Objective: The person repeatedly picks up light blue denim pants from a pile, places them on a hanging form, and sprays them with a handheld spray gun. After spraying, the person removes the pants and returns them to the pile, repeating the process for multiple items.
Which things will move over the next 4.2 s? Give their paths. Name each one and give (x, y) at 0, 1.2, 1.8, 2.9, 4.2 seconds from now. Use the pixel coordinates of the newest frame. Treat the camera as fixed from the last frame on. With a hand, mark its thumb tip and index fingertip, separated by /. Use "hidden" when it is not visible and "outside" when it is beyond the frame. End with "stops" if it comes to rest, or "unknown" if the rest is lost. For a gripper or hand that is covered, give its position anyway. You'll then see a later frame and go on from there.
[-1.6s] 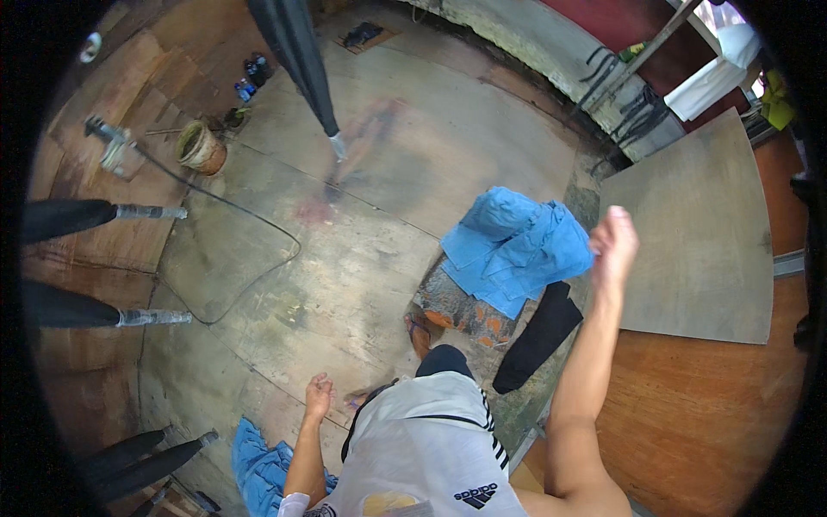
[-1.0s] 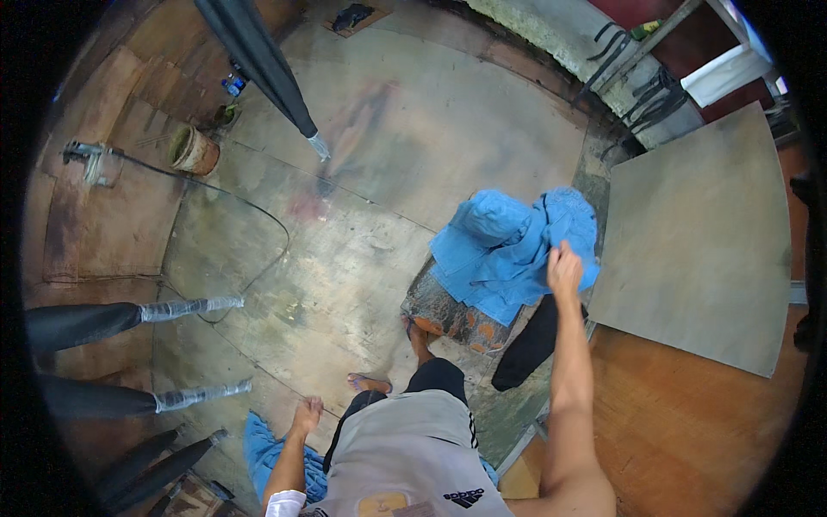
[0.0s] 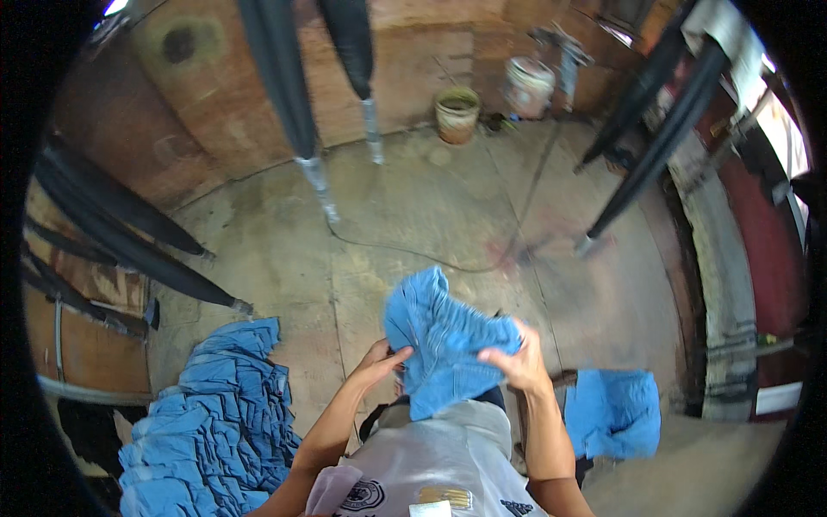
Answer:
light blue denim pants: (446, 346) (451, 306) (427, 250) (399, 291) (347, 41)
left hand: (406, 342)/(404, 329) (440, 313)/(430, 314) (400, 260)/(392, 267) (369, 317)/(377, 326) outside/(244, 2)
right hand: (480, 357)/(486, 337) (487, 286)/(488, 280) (459, 218)/(451, 209) (388, 262)/(386, 261) outside

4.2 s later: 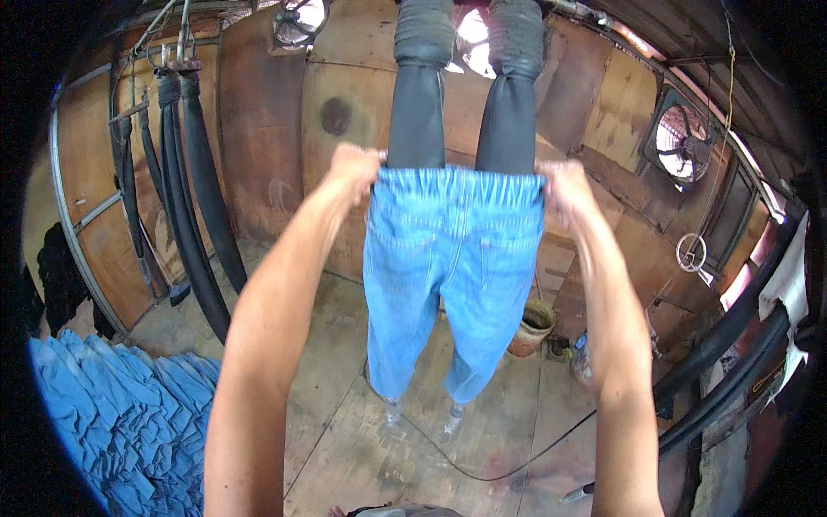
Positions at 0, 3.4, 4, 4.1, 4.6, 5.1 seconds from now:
light blue denim pants: (452, 252) hidden (371, 227) (363, 226) (349, 239) (418, 220)
black two-legged inflatable pants form: (461, 162) hidden (372, 221) (364, 221) (350, 234) (422, 206)
right hand: (536, 165)/(536, 180) (481, 322)/(513, 307) (407, 369)/(429, 360) (401, 370)/(419, 362) (419, 362)/(424, 361) (589, 405)/(616, 409)

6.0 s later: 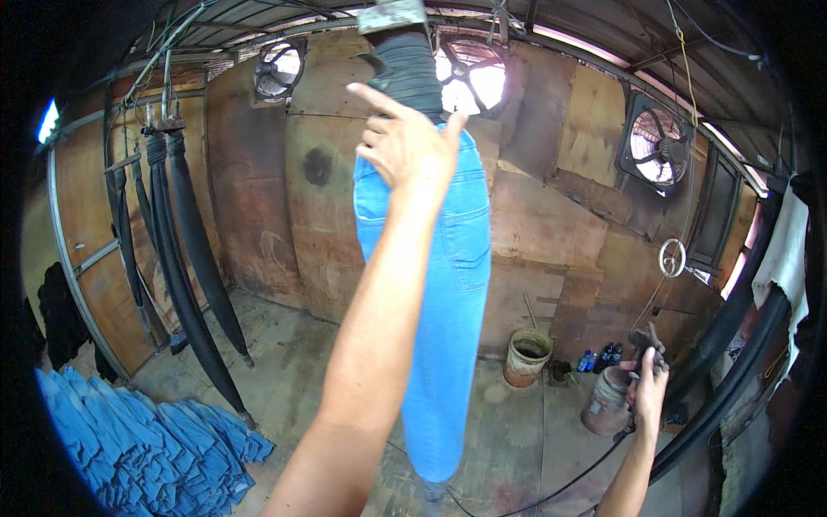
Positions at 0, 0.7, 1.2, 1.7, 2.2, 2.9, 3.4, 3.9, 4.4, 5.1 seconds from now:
light blue denim pants: (446, 271) (373, 268) (362, 270) (401, 259) (415, 258) (394, 263) (396, 284) (392, 258) (371, 288) (417, 252)
metal spray gun with canister and hose: (624, 381) (468, 502) (469, 376) (496, 401) (488, 467) (382, 430) (390, 406) (450, 478) (532, 393) (557, 379)
black two-legged inflatable pants form: (433, 233) (374, 242) (365, 252) (401, 247) (415, 251) (397, 258) (401, 273) (391, 251) (373, 268) (419, 232)
left hand: (454, 122)/(348, 93) (418, 154)/(388, 146) (427, 173)/(408, 156) (444, 187)/(413, 155) (435, 188)/(414, 163) (449, 169)/(430, 151) (464, 157)/(446, 152) (419, 148)/(391, 136) (395, 114)/(349, 111) (365, 108)/(371, 125)
right hand: (651, 349)/(638, 350) (480, 475)/(490, 465) (480, 378)/(498, 341) (505, 385)/(509, 366) (484, 421)/(489, 415) (377, 395)/(388, 389) (379, 408)/(408, 383) (454, 458)/(460, 442) (546, 385)/(552, 351) (585, 369)/(564, 383)

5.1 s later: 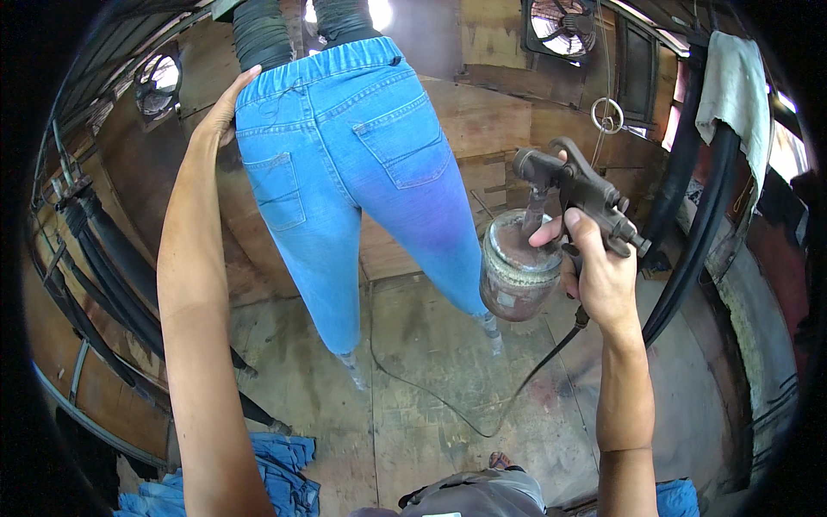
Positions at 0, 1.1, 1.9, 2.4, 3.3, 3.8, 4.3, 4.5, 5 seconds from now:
light blue denim pants: (355, 181) (321, 199) (329, 205) (336, 188) (322, 215) (337, 200) (359, 199) (348, 211) (315, 209)
metal spray gun with canister and hose: (545, 233) (435, 319) (405, 298) (429, 272) (532, 357) (569, 248) (557, 235) (561, 234) (584, 240)
black two-legged inflatable pants form: (349, 162) (318, 180) (330, 192) (332, 169) (308, 176) (324, 169) (344, 170) (332, 199) (420, 208)
left hand: (255, 66)/(265, 83) (275, 63)/(268, 79) (283, 45)/(243, 59) (285, 65)/(280, 81) unknown
right hand: (568, 213)/(554, 236) (429, 304)/(422, 271) (398, 323)/(398, 272) (446, 272)/(439, 243) (534, 336)/(531, 308) (580, 220)/(570, 222) (559, 207)/(554, 214) (572, 210)/(567, 212) (498, 295)/(503, 276)

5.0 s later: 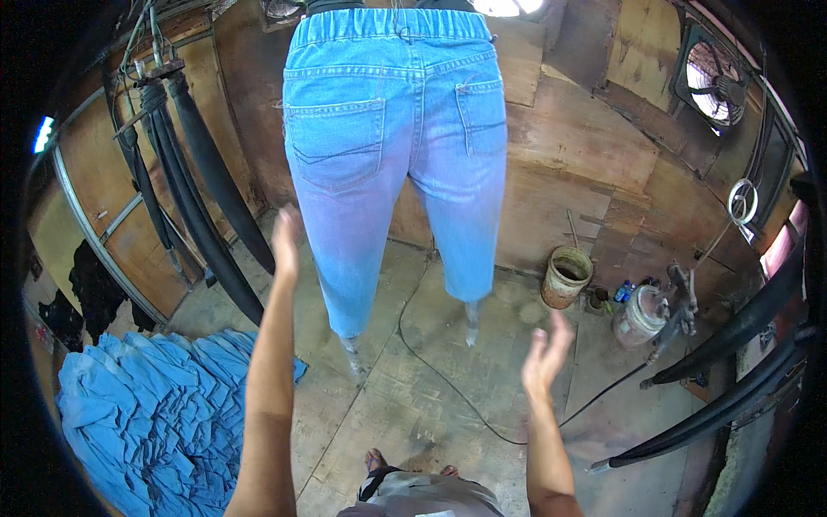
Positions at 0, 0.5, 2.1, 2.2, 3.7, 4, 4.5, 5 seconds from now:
light blue denim pants: (398, 155) (450, 179) (508, 201) (505, 204) (349, 495) (347, 485) (114, 399) (94, 410)
left hand: (281, 208)/(293, 205) (372, 300)/(375, 315) (378, 289)/(380, 301) (378, 288)/(380, 301) outside (313, 497)/(316, 498) unknown
right hand: (542, 332)/(557, 314) (495, 346)/(489, 352) (503, 310)/(502, 310) (501, 310)/(500, 310) (413, 515)/outside (390, 475)/(408, 477) (107, 363)/(114, 374) (377, 482)/(386, 483)

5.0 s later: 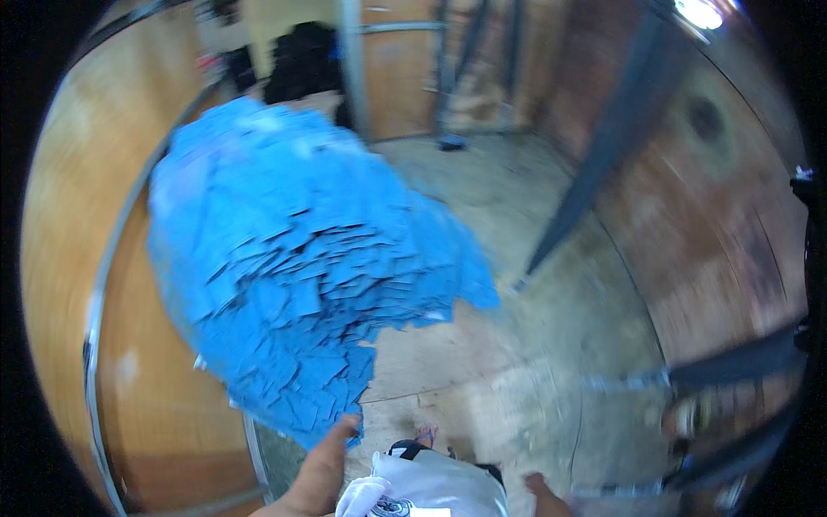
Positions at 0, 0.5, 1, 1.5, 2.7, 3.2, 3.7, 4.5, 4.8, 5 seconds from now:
light blue denim pants: hidden outside outside outside (590, 445) (563, 456) (589, 424) (593, 405) (559, 424) (551, 428)
left hand: (362, 420)/(355, 417) (466, 379)/(460, 376) (542, 490)/(538, 488) outside/(548, 516) (619, 426)/(620, 402) (581, 441)/(577, 434) (598, 400)/(587, 391) (601, 407)/(588, 405) (530, 389)/(526, 388) (540, 400)/(536, 401)
right hand: (518, 471)/(519, 475) outside outside outside (598, 470)/(597, 464) (585, 475)/(584, 468) (619, 438)/(621, 433) (632, 416)/(641, 409) (575, 436)/(579, 425) (575, 431)/(571, 435)

